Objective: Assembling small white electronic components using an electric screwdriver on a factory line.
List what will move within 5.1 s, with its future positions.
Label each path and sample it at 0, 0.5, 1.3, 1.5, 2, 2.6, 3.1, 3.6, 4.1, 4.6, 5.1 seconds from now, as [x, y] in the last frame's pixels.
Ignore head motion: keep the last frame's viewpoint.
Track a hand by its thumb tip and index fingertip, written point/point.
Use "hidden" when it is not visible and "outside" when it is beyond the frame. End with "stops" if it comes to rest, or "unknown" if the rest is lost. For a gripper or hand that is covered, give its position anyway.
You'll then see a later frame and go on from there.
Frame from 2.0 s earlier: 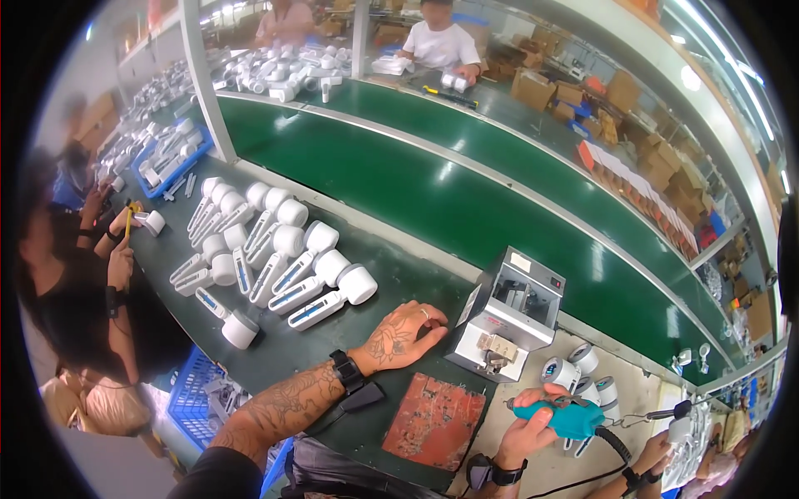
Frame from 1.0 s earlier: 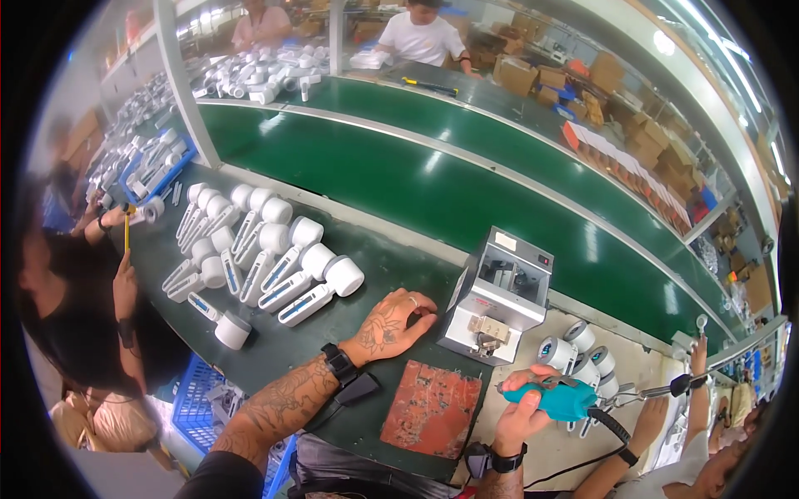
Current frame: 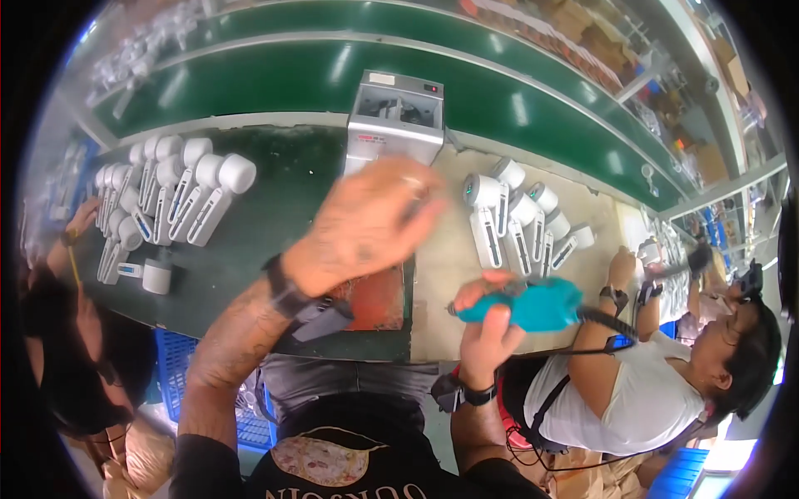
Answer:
teal electric screwdriver: [531, 307] [534, 341] [531, 276] [510, 233] [445, 130] [470, 198] [463, 197] [442, 135] [469, 222] [465, 225] [573, 247]
white handheld fan: [483, 212] [484, 210] [408, 266] [409, 269] [403, 262] [402, 266] [401, 263] [402, 261] [400, 258] [396, 259] [412, 288]
left hand: [431, 203]/[433, 184] [497, 235]/[468, 219] [388, 277]/[388, 253] [389, 275]/[389, 249] [388, 276]/[386, 249] [388, 276]/[383, 249] [389, 272]/[384, 248] [383, 273]/[381, 251] [382, 271]/[383, 245] [383, 271]/[386, 245] [390, 299]/[398, 274]
right hand: [499, 307]/[488, 274] [504, 349]/[505, 307] [558, 285]/[496, 232] [541, 245]/[471, 192] [413, 125]/[400, 132] [435, 198]/[429, 188] [433, 191]/[420, 202] [410, 127]/[399, 142] [449, 220]/[433, 203] [434, 227]/[423, 226] [581, 228]/[548, 210]

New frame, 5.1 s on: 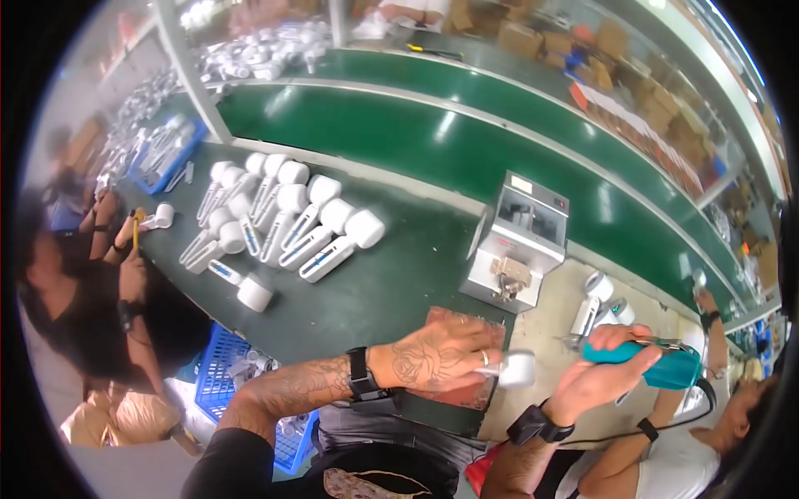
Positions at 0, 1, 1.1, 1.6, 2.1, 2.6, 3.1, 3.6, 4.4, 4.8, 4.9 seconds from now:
teal electric screwdriver: [643, 359] [604, 330] [595, 328] [595, 333] [593, 336] [593, 340] [590, 353] [594, 421] [599, 389] [610, 372] [611, 366]
white handheld fan: [503, 368] [182, 208] [182, 210] [189, 209] stops
white handheld fan: [593, 298] [593, 298] [593, 298] [593, 298] [593, 298] [593, 298] [593, 298] [586, 294] [518, 341] stops
left hand: [483, 373]/[498, 355] [184, 218]/[174, 218] [186, 216]/[174, 217] [223, 174]/[214, 162] [450, 246]/[455, 241] [442, 252]/[446, 256] [495, 259]/[496, 255] [589, 315]/[578, 295] [506, 352]/[508, 334] [501, 357]/[503, 334] unknown
right hand: [653, 345]/[631, 325] [596, 316]/[588, 301] [588, 321]/[583, 302] [584, 324]/[582, 304] [580, 329]/[582, 304] [580, 334]/[581, 306] [570, 351]/[575, 319] [573, 420]/[584, 383] [589, 384]/[580, 364] [614, 372]/[587, 340] [616, 369]/[585, 337]

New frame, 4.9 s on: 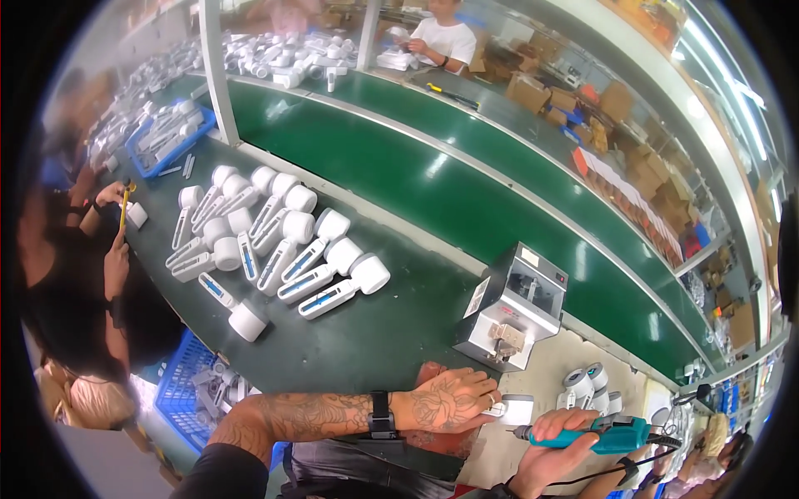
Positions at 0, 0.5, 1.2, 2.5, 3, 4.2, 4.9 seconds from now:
teal electric screwdriver: [594, 435] [593, 419] [595, 415] [569, 422] [581, 406] [575, 386] [588, 358]
white handheld fan: [505, 410] [504, 412] [501, 404] [490, 423] [493, 410] [489, 404] [489, 403]
right hand: [599, 438]/[572, 410] [596, 424]/[571, 396] [598, 416]/[574, 375] [550, 419]/[543, 386] [577, 405]/[548, 379] [563, 379]/[544, 366] [577, 338]/[555, 333]

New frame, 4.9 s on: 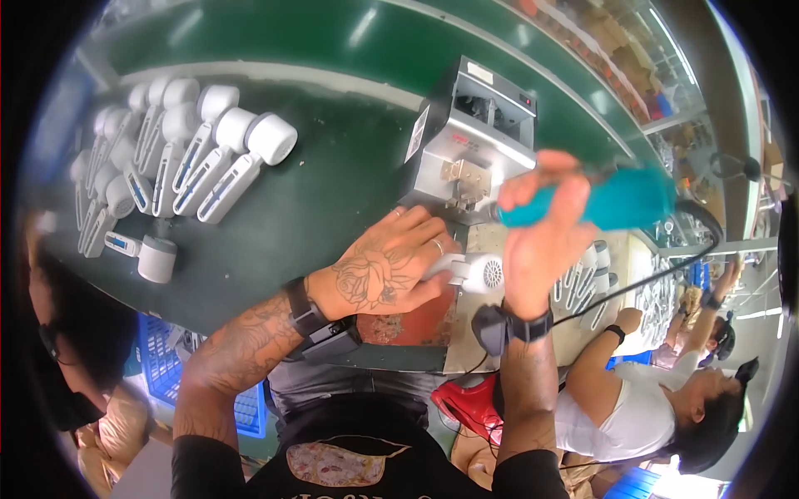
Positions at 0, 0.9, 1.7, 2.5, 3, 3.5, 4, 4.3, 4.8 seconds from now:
teal electric screwdriver: [593, 202] [575, 277] [593, 369] [587, 406] [588, 334] [585, 295] [580, 294] [584, 293] [612, 248]
white handheld fan: [462, 269] [461, 267] [403, 276] [276, 190] stops
white handheld fan: [562, 251] [562, 251] [562, 251] [558, 246] [499, 292] [462, 290] [463, 298] [464, 300] [474, 287]
left hand: [441, 277]/[456, 248] [441, 278]/[448, 252] [366, 298]/[375, 271] [562, 268]/[538, 240] [471, 299]/[474, 280] [451, 300]/[452, 275] [450, 299]/[447, 281] [448, 303]/[442, 283] [455, 284]/[459, 260]
right hand: [576, 172]/[538, 166] [557, 273]/[524, 244] [624, 374]/[584, 345] [571, 421]/[545, 377] [576, 334]/[554, 300] [586, 308]/[539, 247] [578, 308]/[534, 240] [570, 303]/[529, 235] [618, 233]/[568, 205]

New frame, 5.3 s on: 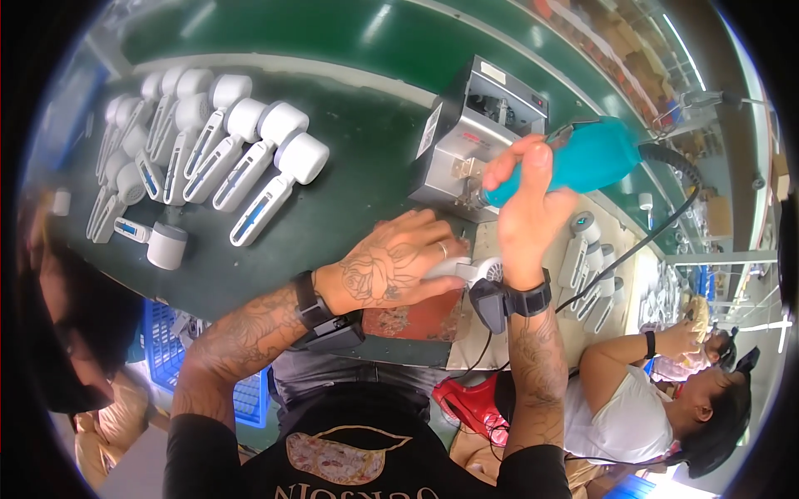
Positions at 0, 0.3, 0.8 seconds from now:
teal electric screwdriver: [572, 163] [589, 246] [577, 242]
right hand: [542, 144]/[517, 147] [570, 238]/[535, 204] [549, 237]/[524, 228]

